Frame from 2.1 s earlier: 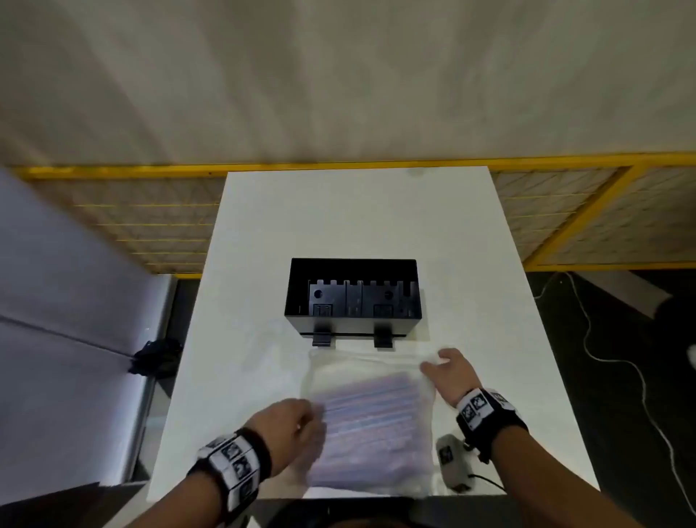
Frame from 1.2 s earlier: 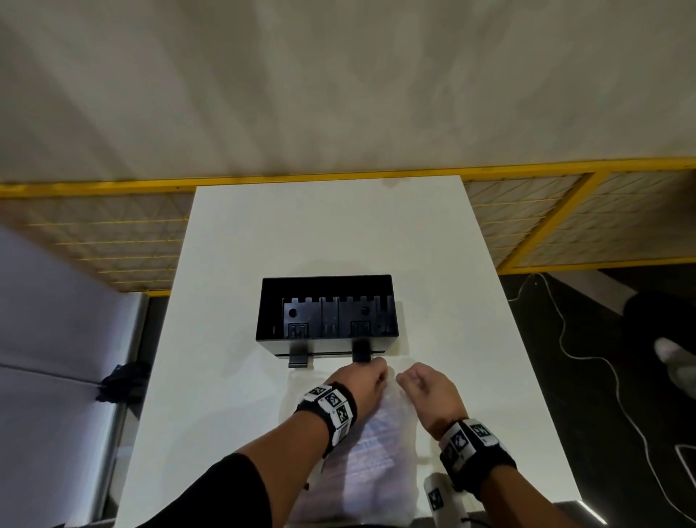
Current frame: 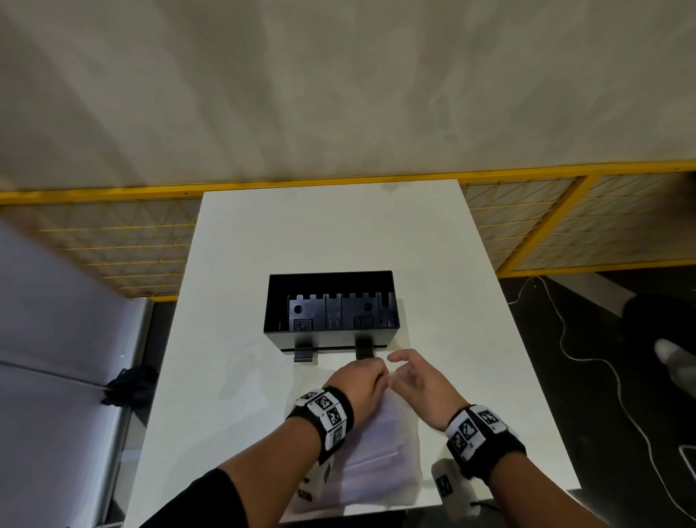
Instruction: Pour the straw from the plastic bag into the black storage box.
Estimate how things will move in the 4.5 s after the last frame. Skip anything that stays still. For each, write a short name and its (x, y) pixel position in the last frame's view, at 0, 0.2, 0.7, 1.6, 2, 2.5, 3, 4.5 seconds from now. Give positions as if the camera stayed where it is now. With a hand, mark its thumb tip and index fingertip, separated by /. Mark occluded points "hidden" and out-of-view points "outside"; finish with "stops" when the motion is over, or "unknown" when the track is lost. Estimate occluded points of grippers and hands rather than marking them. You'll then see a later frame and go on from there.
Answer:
translucent plastic bag: (368, 446) (356, 447) (363, 416) (358, 421) (367, 423) (382, 313) (415, 262) (348, 264)
bunch of pink and blue straws: (368, 455) (356, 456) (363, 423) (358, 423) (367, 427) (393, 318) (426, 265) (347, 253)
left hand: (387, 375)/(381, 383) (386, 384)/(360, 395) (312, 368)/(298, 375) (358, 449)/(328, 360) (365, 437)/(352, 402) (381, 301)/(373, 289) (387, 260)/(377, 240) (313, 291)/(307, 279)
right hand: (388, 379)/(388, 364) (393, 374)/(386, 380) (419, 351)/(411, 356) (417, 379)/(429, 378) (412, 364)/(427, 370) (407, 413)/(401, 372) (436, 308)/(431, 286) (379, 259)/(378, 223)

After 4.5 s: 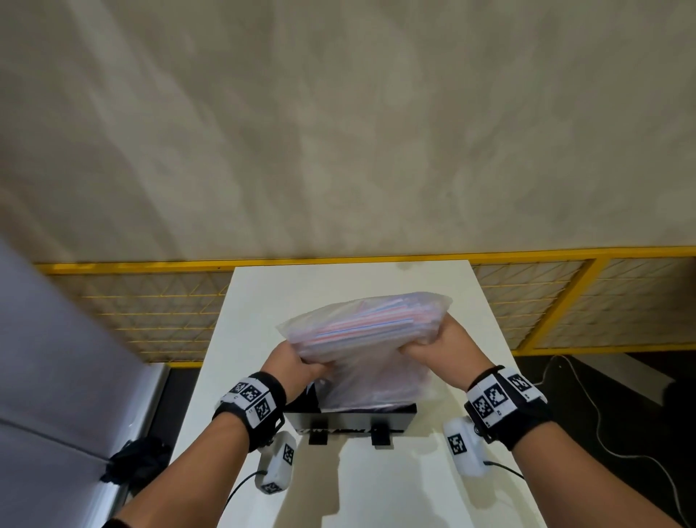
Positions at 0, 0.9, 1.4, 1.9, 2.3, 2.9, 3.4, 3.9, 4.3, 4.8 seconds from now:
translucent plastic bag: (367, 346) (361, 350) (358, 342) (354, 344) (353, 342) (349, 346) (365, 354) (364, 354) (354, 345) (361, 333)
bunch of pink and blue straws: (367, 335) (360, 342) (360, 347) (356, 351) (356, 356) (360, 377) (373, 377) (376, 382) (371, 386) (374, 388)
left hand: (332, 371)/(328, 358) (329, 372)/(299, 308) (312, 352)/(301, 343) (318, 363)/(301, 359) (316, 355)/(309, 345) (312, 352)/(295, 344) (335, 397)/(326, 391) (336, 386)/(324, 365) (299, 335)/(314, 324) (291, 329)/(290, 337)
right hand: (396, 344)/(395, 310) (369, 337)/(374, 312) (364, 317)/(367, 293) (357, 314)/(353, 293) (356, 312)/(349, 294) (362, 316)/(366, 310) (363, 320)/(379, 328) (367, 305)/(360, 288) (395, 278)/(393, 280) (394, 259)/(391, 262)

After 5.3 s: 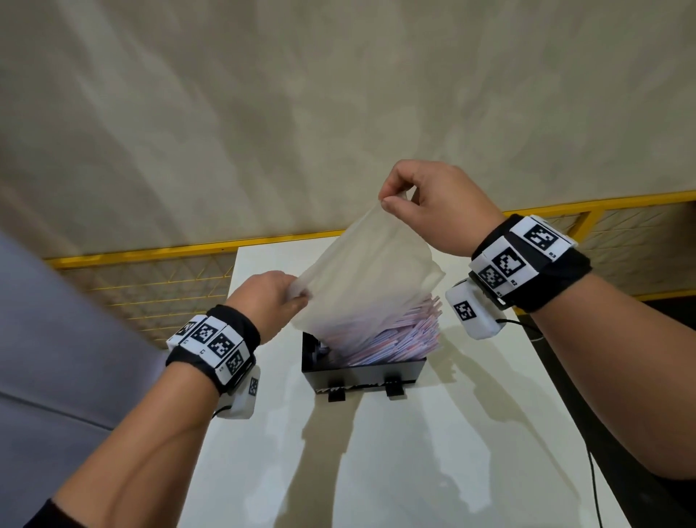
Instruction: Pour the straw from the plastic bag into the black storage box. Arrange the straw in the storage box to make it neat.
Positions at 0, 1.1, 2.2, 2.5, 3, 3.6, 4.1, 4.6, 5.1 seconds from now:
translucent plastic bag: (368, 278) (360, 281) (329, 310) (306, 363) (282, 388) (251, 390) (300, 334) (349, 305) (349, 305)
bunch of pink and blue straws: (386, 335) (386, 335) (386, 335) (386, 335) (386, 335) (374, 333) (390, 359) (397, 368) (396, 357)
black storage box: (363, 371) (363, 371) (363, 371) (363, 371) (363, 371) (359, 359) (375, 390) stops
left hand: (304, 297)/(303, 303) (287, 291)/(300, 298) (319, 309)/(337, 298) (278, 309)/(274, 292) (318, 394)/(326, 376) (277, 423)/(271, 415) (307, 362)/(297, 351) (302, 360)/(302, 357) (411, 409)/(388, 393)
right hand: (388, 199)/(387, 201) (376, 197)/(377, 196) (335, 334)/(325, 273) (362, 354)/(329, 361) (320, 374)/(308, 355) (365, 378)/(352, 381) (379, 409)/(365, 411) (426, 411)/(435, 424) (436, 395)/(437, 394)

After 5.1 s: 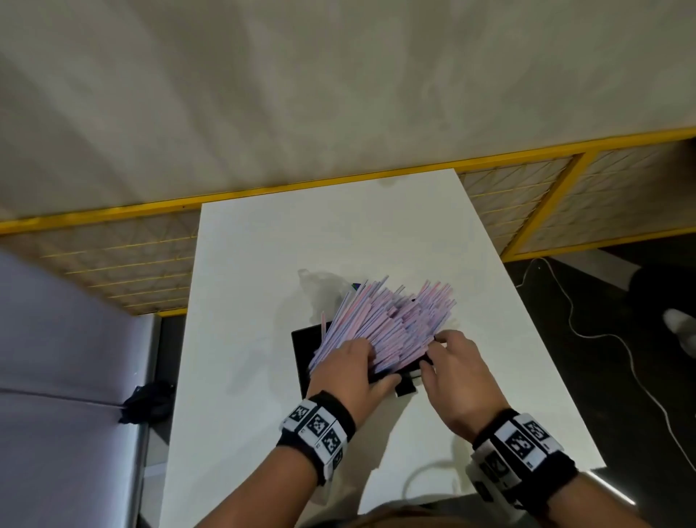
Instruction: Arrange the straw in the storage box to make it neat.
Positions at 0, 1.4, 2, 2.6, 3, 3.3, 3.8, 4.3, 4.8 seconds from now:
bunch of pink and blue straws: (383, 324) (364, 314) (366, 315) (373, 317) (371, 312) (370, 316) (370, 321) stops
left hand: (399, 378)/(375, 361) (374, 362)/(345, 331) (363, 362)/(342, 344) (361, 347)/(345, 362) (360, 346)/(342, 362) (362, 355)/(347, 378) (354, 348)/(355, 349) (333, 373)/(332, 370) (361, 389)/(353, 389)
right hand: (426, 361)/(427, 360) (375, 361)/(384, 376) (368, 366)/(380, 386) (367, 366)/(366, 379) (361, 370)/(351, 357) (357, 380)/(356, 369) (356, 369)/(369, 381) (362, 389)/(378, 386) (360, 419)/(381, 405)

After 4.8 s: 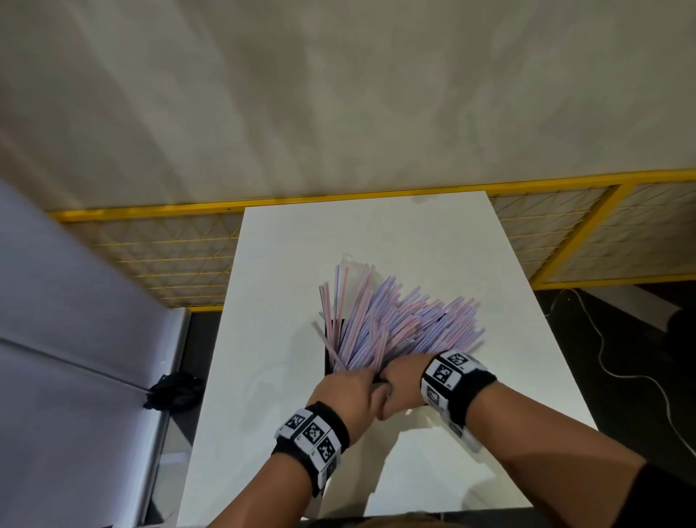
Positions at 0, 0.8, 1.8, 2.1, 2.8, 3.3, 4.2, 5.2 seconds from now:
bunch of pink and blue straws: (396, 324) (395, 322) (388, 321) (382, 321) (382, 322) (385, 315) (390, 313) (383, 323)
left hand: (384, 385)/(376, 386) (385, 384)/(383, 365) (370, 387)/(377, 381) (365, 392)/(372, 385) (332, 366)/(328, 369) (353, 358)/(351, 368) (365, 333)/(369, 338) (366, 373)/(375, 364)
right hand: (381, 415)/(401, 405) (387, 398)/(398, 395) (383, 401)/(395, 401) (371, 409)/(386, 402) (364, 358)/(375, 359) (359, 348)/(360, 360) (360, 358)/(343, 337) (384, 411)/(390, 371)

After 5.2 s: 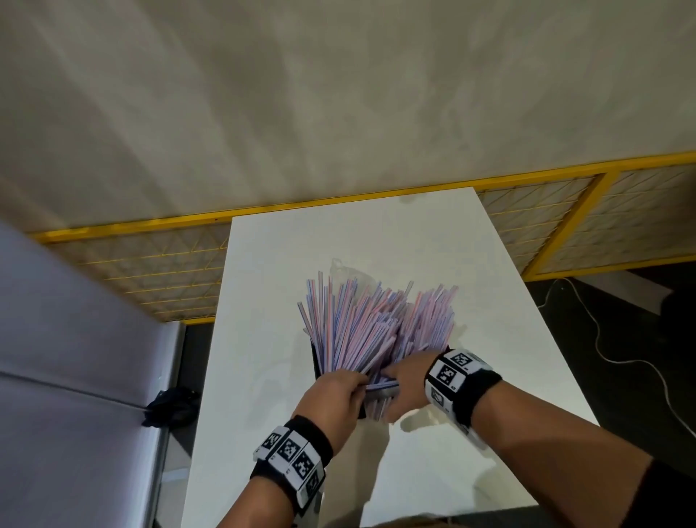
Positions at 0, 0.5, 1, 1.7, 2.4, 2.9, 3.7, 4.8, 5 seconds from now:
left hand: (361, 382)/(369, 372) (367, 377)/(365, 380) (373, 371)/(368, 376) (373, 376)/(374, 373) (373, 377)/(368, 382) (364, 373)/(360, 380) (358, 371)/(358, 375) (352, 377)/(344, 381) (359, 377)/(345, 380)
right hand: (381, 420)/(386, 377) (387, 389)/(399, 382) (382, 404)/(397, 397) (372, 410)/(377, 389) (373, 413)/(404, 402) (377, 387)/(398, 385) (385, 367)/(394, 373) (362, 372)/(362, 381) (367, 372)/(377, 388)

